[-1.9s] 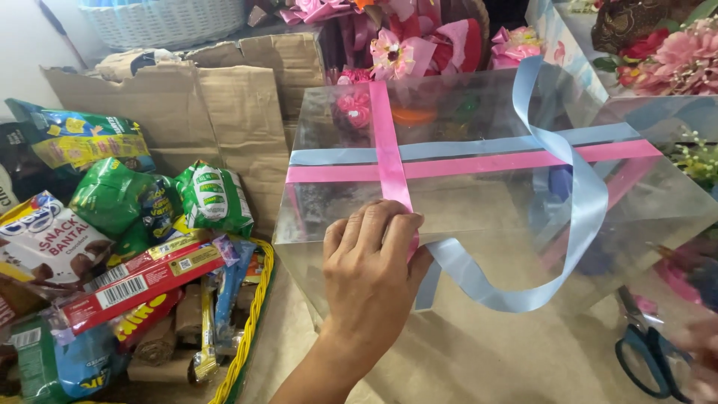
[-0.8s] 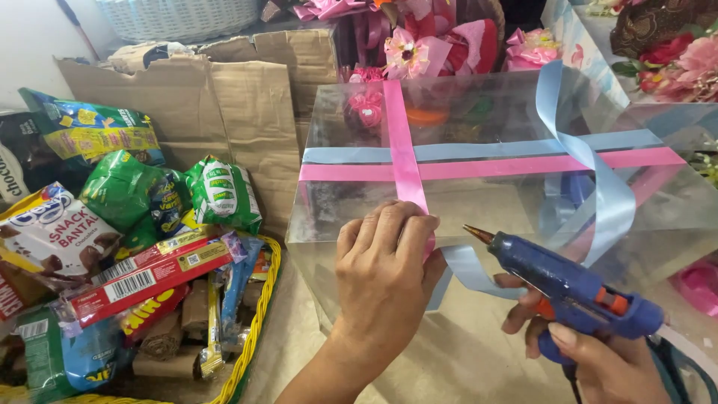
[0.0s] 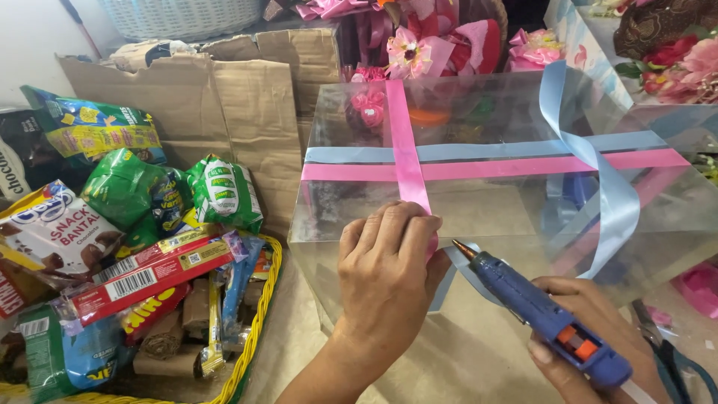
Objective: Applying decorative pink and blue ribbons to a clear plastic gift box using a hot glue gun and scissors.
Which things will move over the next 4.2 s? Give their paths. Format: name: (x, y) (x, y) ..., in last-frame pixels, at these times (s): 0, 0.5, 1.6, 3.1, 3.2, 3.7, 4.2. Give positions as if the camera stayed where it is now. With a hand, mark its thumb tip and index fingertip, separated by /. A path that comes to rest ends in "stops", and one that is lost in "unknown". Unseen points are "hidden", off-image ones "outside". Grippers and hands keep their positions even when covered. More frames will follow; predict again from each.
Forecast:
blue hot glue gun: (544, 314) (519, 323) (518, 327) (570, 272) (569, 270) (563, 263) (563, 260)
left hand: (433, 236)/(434, 230) (436, 238)/(434, 230) (434, 237)/(432, 229) (442, 231)/(429, 212) stops
right hand: (534, 339)/(531, 336) (514, 350)/(522, 317) (530, 348)/(529, 330) (572, 304)/(577, 305) (572, 302)/(585, 308) (569, 298)/(597, 311) (573, 296)/(591, 301)

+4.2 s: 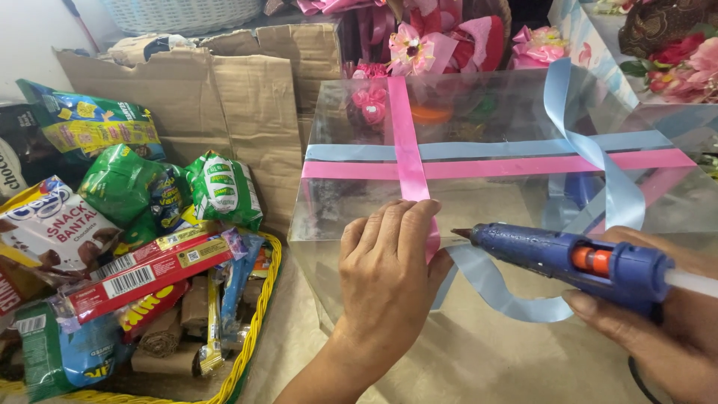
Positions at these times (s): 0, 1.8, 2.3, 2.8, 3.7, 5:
long light blue satin ribbon: (625, 203) (625, 203) (625, 203) (625, 203) (614, 246) (507, 155)
left hand: (438, 230)/(434, 211) (431, 245)/(421, 209) (443, 239)/(431, 207) (444, 239)/(437, 208) (461, 238)/(434, 209) (467, 246)/(432, 209)

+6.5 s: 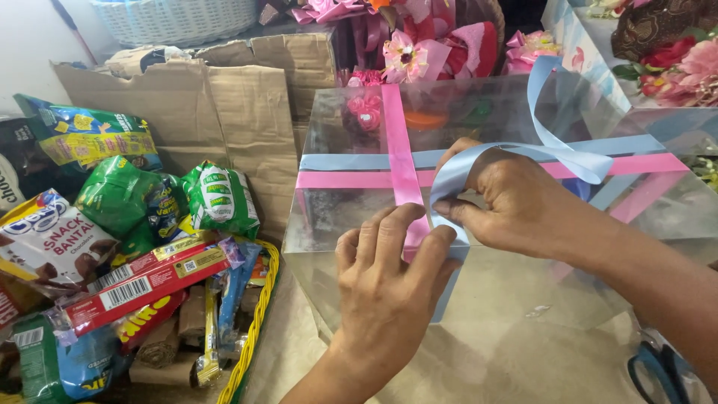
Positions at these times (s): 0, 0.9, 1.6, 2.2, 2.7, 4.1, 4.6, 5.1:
clear plastic gift box: (488, 204) (488, 204) (488, 204) (488, 204) (503, 213) (438, 247) (433, 262) (449, 266)
long light blue satin ribbon: (471, 157) (461, 155) (458, 140) (479, 138) (486, 221) stops
left hand: (460, 249)/(442, 233) (453, 238)/(441, 243) (457, 248)/(439, 217) (390, 252)/(339, 202) (276, 217)/(290, 153) unknown
right hand: (440, 206)/(439, 215) (442, 202)/(451, 202) (464, 76)/(505, 100) (542, 85)/(547, 92) (714, 242)/outside (630, 103)/(596, 106) (585, 111)/(569, 98) (599, 121)/(582, 111)

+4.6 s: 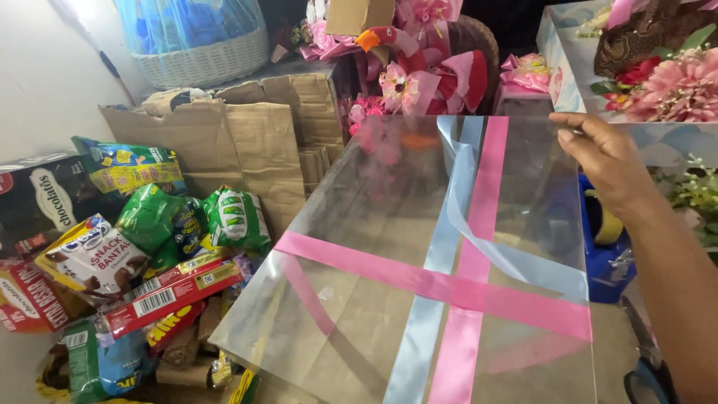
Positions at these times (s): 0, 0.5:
right hand: (563, 134)/(550, 121) (576, 143)/(562, 132)

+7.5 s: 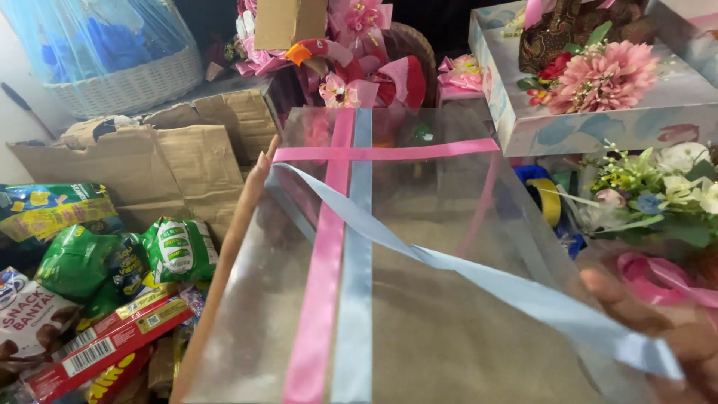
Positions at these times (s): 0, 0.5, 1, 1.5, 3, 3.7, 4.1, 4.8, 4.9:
clear plastic gift box: (398, 264) (350, 267) (348, 269) (348, 269) (348, 269) (352, 266) (353, 268) (345, 279) (343, 279)
long light blue satin ribbon: hidden (429, 224) (392, 206) (386, 183) (381, 194) (378, 194) (381, 193) (375, 203) (373, 205)
left hand: (265, 158)/(274, 139) (214, 216)/(237, 188) (247, 222)/(248, 185) (257, 234)/(258, 190) (264, 241)/(260, 192) (127, 287)/(172, 247) (143, 377)/(181, 286) outside/(119, 325) outside/(139, 340)

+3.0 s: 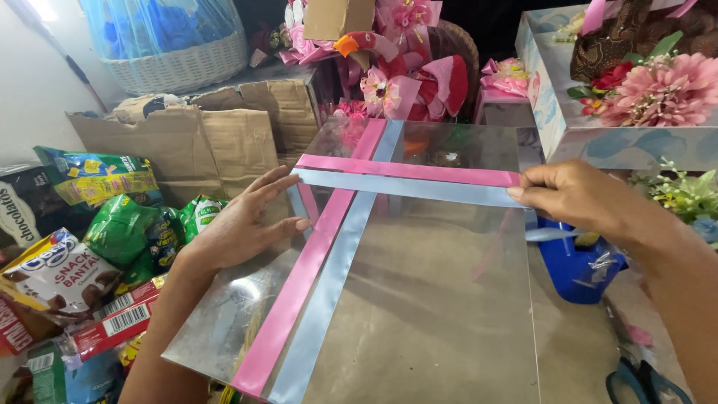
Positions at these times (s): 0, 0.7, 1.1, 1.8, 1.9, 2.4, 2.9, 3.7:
clear plastic gift box: (388, 258) (387, 258) (390, 259) (381, 269) (379, 269) (373, 264) (401, 258) (414, 231)
long light blue satin ribbon: (421, 190) (416, 190) (418, 189) (413, 198) (411, 200) (415, 206) (454, 202) (462, 198)
left hand: (306, 224)/(303, 176) (182, 253)/(221, 220) (198, 337)/(228, 258) outside/(173, 286) outside/(188, 303) (140, 364)/(191, 308) (171, 302)/(220, 262) (258, 170)/(264, 138)
right hand: (512, 194)/(532, 217) (520, 197)/(525, 220) (524, 198)/(521, 217) (518, 206)/(525, 230) (516, 205)/(525, 229) (527, 228)/(530, 254) (567, 236)/(569, 266) (559, 250)/(560, 282)

